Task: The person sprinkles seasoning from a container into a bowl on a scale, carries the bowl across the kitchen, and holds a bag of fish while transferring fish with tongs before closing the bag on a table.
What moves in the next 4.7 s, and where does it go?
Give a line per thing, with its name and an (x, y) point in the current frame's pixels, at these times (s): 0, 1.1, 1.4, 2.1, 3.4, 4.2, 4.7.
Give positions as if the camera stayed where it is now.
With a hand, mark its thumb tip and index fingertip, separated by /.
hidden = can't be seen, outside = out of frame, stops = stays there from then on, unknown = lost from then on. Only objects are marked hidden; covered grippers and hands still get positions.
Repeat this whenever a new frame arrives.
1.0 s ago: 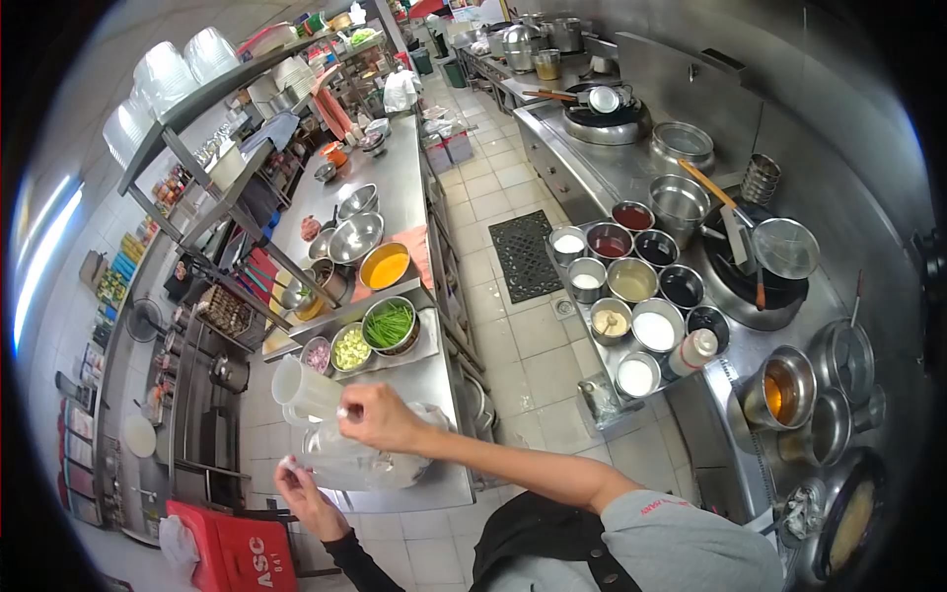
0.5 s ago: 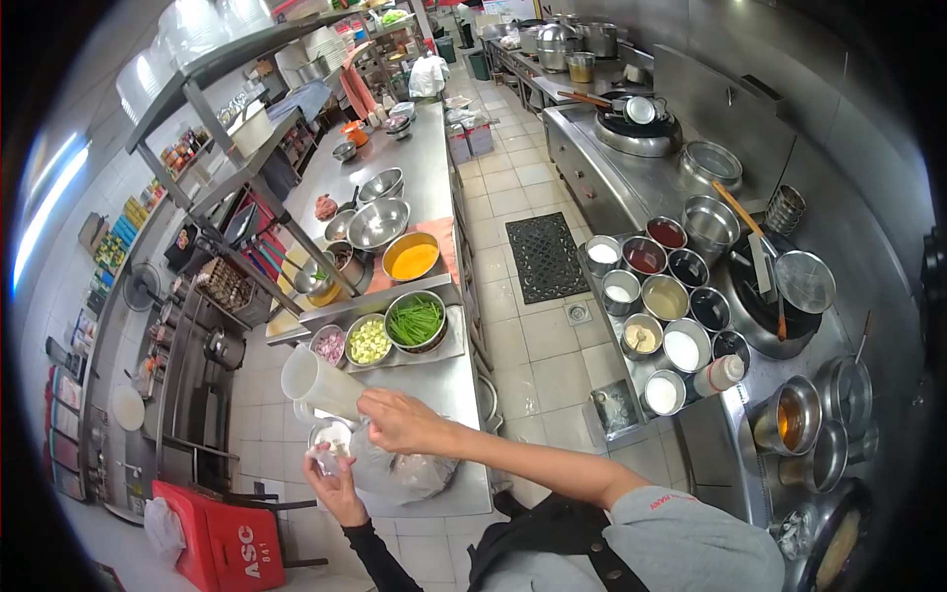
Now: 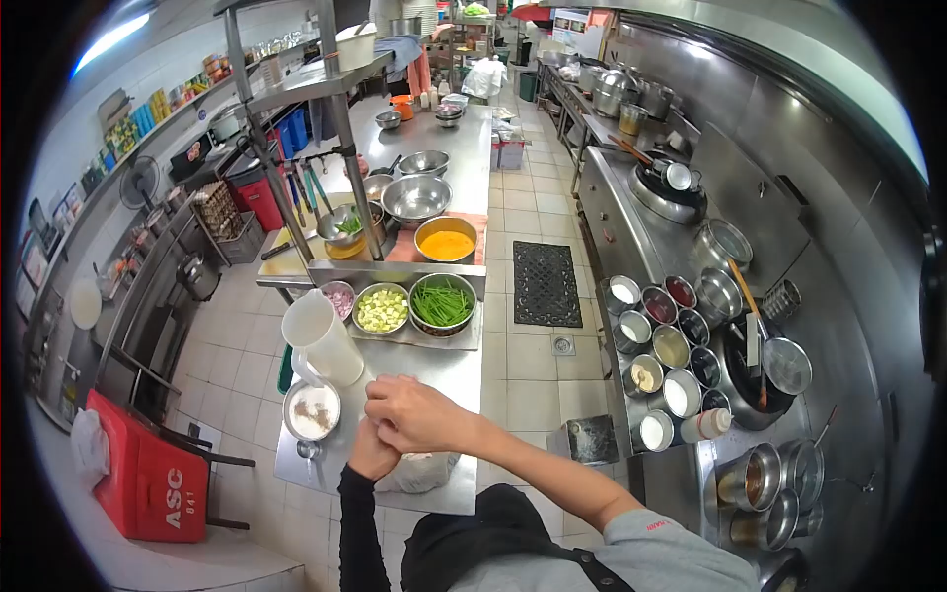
clear plastic bag of fish: (417, 466) (413, 453) (409, 454) (381, 457) (430, 426) (431, 438) (434, 422)
left hand: (405, 425)/(396, 398) (391, 427)/(396, 416) (376, 428)/(379, 405) (394, 414)/(396, 400) (427, 433)/(432, 418) (427, 431)/(427, 422) (426, 430)/(418, 430)
right hand: (385, 425)/(386, 420) (390, 400)/(391, 405) (393, 416)/(386, 405) (415, 429)/(409, 391) (421, 380)/(426, 378) (460, 426)/(458, 417) (350, 459)/(346, 461)

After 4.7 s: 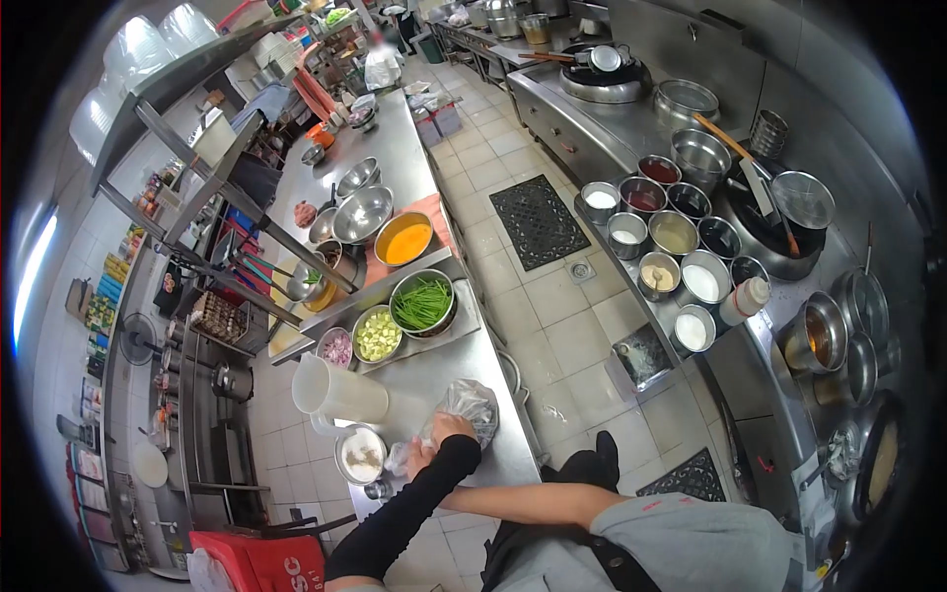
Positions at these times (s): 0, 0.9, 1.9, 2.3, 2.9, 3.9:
left hand: (459, 430)/(453, 433) (465, 436)/(462, 422) (442, 411)/(445, 406) (439, 420)/(438, 404) (428, 424)/(428, 407) (439, 417)/(432, 403)
right hand: (406, 485)/(406, 488) (430, 437)/(429, 432) (454, 440)/(456, 434) (446, 431)/(448, 416) (433, 434)/(441, 425) (450, 413)/(446, 409)

